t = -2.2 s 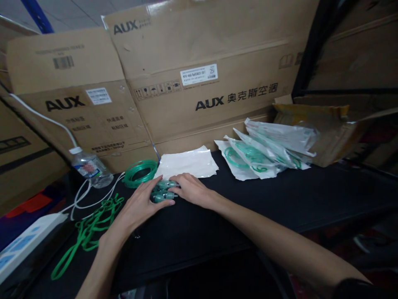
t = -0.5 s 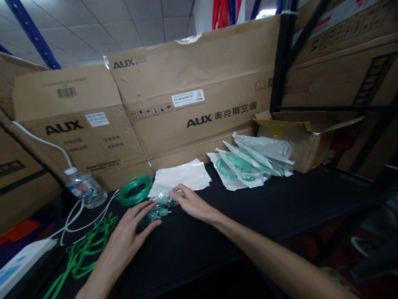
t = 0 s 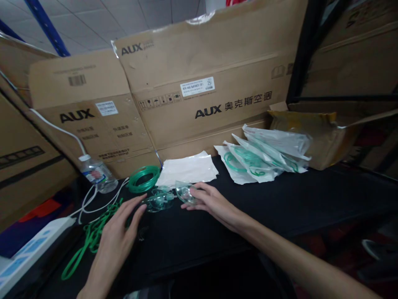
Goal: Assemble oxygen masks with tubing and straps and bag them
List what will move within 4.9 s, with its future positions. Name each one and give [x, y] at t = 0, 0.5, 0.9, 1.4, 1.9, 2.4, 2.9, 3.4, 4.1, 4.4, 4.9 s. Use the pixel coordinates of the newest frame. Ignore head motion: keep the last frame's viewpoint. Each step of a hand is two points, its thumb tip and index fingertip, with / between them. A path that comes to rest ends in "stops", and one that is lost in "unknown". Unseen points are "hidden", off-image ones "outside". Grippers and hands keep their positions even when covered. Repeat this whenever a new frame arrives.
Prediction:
clear green oxygen mask: [185, 194] [200, 214] [200, 215] [200, 217] [201, 218] [201, 218] [201, 218] [202, 220] [201, 224] [202, 228] [204, 230]
small metal nose clip: hidden hidden hidden hidden hidden hidden [144, 238] [167, 238] [181, 230] [180, 224] [195, 234]
left hand: [147, 211]/[148, 199] [143, 241]/[145, 223] [148, 239]/[150, 226] [145, 243]/[148, 232] [145, 243]/[145, 226] [150, 229]/[148, 229] [151, 227]/[148, 230] [168, 229]/[167, 231] [184, 240]/[184, 228] [184, 231]/[184, 218] [199, 241]/[202, 223]
right hand: [187, 190]/[188, 194] [204, 211]/[196, 212] [204, 211]/[197, 213] [204, 213]/[197, 215] [204, 214]/[197, 215] [206, 214]/[197, 215] [205, 214]/[197, 216] [206, 215]/[198, 215] [201, 230]/[199, 221] [200, 235]/[200, 228] [200, 237]/[201, 239]

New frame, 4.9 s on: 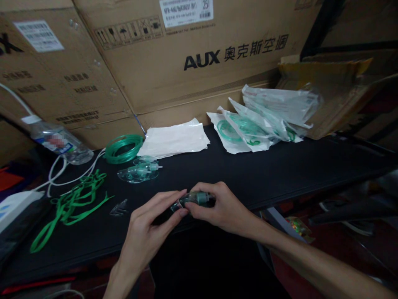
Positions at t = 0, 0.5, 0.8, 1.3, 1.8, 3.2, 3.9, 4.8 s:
clear green oxygen mask: [189, 200] [187, 202] [187, 203] [187, 204] [187, 205] [170, 182] stops
small metal nose clip: [178, 204] [178, 205] [177, 206] [177, 205] [175, 207] [163, 175] [168, 179] [171, 181]
left hand: [183, 210]/[187, 193] [182, 213]/[185, 194] [183, 213]/[185, 195] [181, 213]/[184, 196] [177, 211]/[183, 200] [160, 176]/[160, 171] [164, 178]/[165, 174] [166, 181]/[167, 175]
right hand: [184, 207]/[186, 209] [184, 208]/[187, 210] [184, 208]/[186, 210] [186, 211]/[186, 210] [186, 216]/[183, 210] [171, 185]/[171, 180] [176, 184]/[169, 180] [175, 184]/[169, 183]

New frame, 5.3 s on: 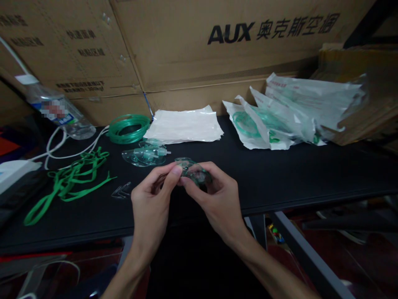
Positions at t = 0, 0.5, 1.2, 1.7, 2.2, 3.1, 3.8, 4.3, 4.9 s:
clear green oxygen mask: [188, 170] [189, 172] [188, 172] [189, 170] [188, 173] [194, 178] [190, 175] [187, 166] [215, 170]
small metal nose clip: [184, 169] [186, 169] [187, 169] [187, 169] [187, 172] [183, 174] [179, 182] [172, 171] [208, 184]
left hand: [179, 168]/[179, 166] [181, 169]/[182, 167] [182, 170]/[179, 168] [182, 171]/[181, 170] [182, 172]/[181, 175] [184, 176]/[190, 179] [179, 171]/[181, 183] [182, 173]/[185, 172] [105, 184]/[107, 176]
right hand: [182, 180]/[184, 173] [184, 178]/[185, 170] [193, 172]/[189, 175] [192, 177]/[185, 173] [192, 176]/[185, 172] [210, 164]/[197, 161] [199, 185]/[192, 163] [204, 174]/[198, 156] [213, 161]/[206, 156]

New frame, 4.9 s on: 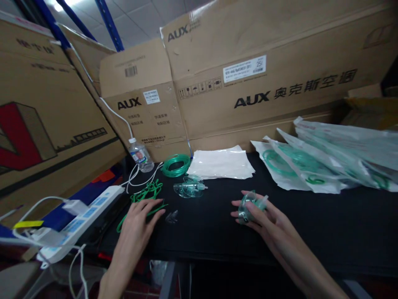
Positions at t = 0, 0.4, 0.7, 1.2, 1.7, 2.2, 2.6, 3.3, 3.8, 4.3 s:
clear green oxygen mask: [250, 208] [247, 210] [247, 208] [247, 207] [270, 214] [268, 218] [265, 212] [263, 213] [262, 212] [257, 214]
small metal nose clip: [244, 220] [239, 224] [239, 222] [239, 219] [263, 228] hidden hidden hidden hidden hidden
green elastic strap: [129, 214] [144, 197] [120, 164] [165, 170] [251, 182] [232, 193] stops
left hand: [166, 208]/[165, 202] [147, 192]/[147, 192] [98, 131]/[93, 129] unknown
right hand: [247, 200]/[241, 193] [245, 202]/[237, 194] [246, 201]/[237, 193] [245, 201]/[234, 196] [272, 208]/[253, 202] [267, 217]/[259, 205] [265, 213]/[254, 198] [262, 216]/[255, 203] [261, 217]/[255, 202] [256, 218]/[249, 204]

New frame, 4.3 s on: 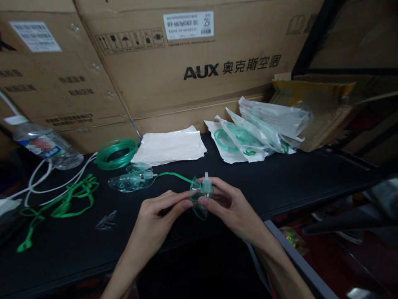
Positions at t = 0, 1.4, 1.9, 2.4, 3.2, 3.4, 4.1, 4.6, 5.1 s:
clear green oxygen mask: [201, 196] [194, 197] [195, 195] [209, 194] [232, 175] [227, 177] [227, 175] [220, 182] [216, 185]
green elastic strap: [183, 178] [183, 176] [183, 176] [187, 176] [197, 165] [198, 171] [146, 242] [175, 236] [173, 239]
left hand: [191, 203]/[196, 192] [192, 207]/[192, 200] [191, 208]/[191, 198] [180, 196]/[178, 177] [168, 165]/[170, 162] [171, 166]/[176, 170] unknown
right hand: [198, 201]/[194, 187] [207, 198]/[203, 201] [212, 195]/[209, 191] [203, 205]/[199, 187] [239, 175]/[227, 168] [235, 179]/[227, 170] [229, 178]/[226, 171] [221, 191]/[219, 175] [219, 194]/[216, 177]

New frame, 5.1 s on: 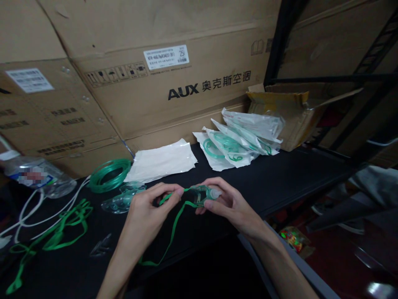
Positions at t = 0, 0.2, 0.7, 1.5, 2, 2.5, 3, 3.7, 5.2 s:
clear green oxygen mask: [201, 196] [201, 197] [201, 198] [202, 205] [198, 206] [195, 202] [185, 204] [181, 204] [203, 185]
green elastic strap: [164, 255] [163, 257] [163, 259] [163, 254] [184, 204] [183, 206] [153, 251] [152, 242] [177, 222]
left hand: [180, 191]/[183, 193] [181, 192]/[182, 192] [184, 194]/[187, 197] [195, 199]/[198, 189] [192, 208]/[197, 196] [189, 208]/[196, 199] [177, 206]/[180, 196] unknown
right hand: [204, 205]/[202, 188] [203, 206]/[201, 189] [201, 211]/[200, 191] [196, 229]/[198, 192] [197, 206]/[192, 202] [202, 200]/[195, 203] [208, 195]/[203, 198] [194, 227]/[190, 191] [208, 189]/[205, 184]

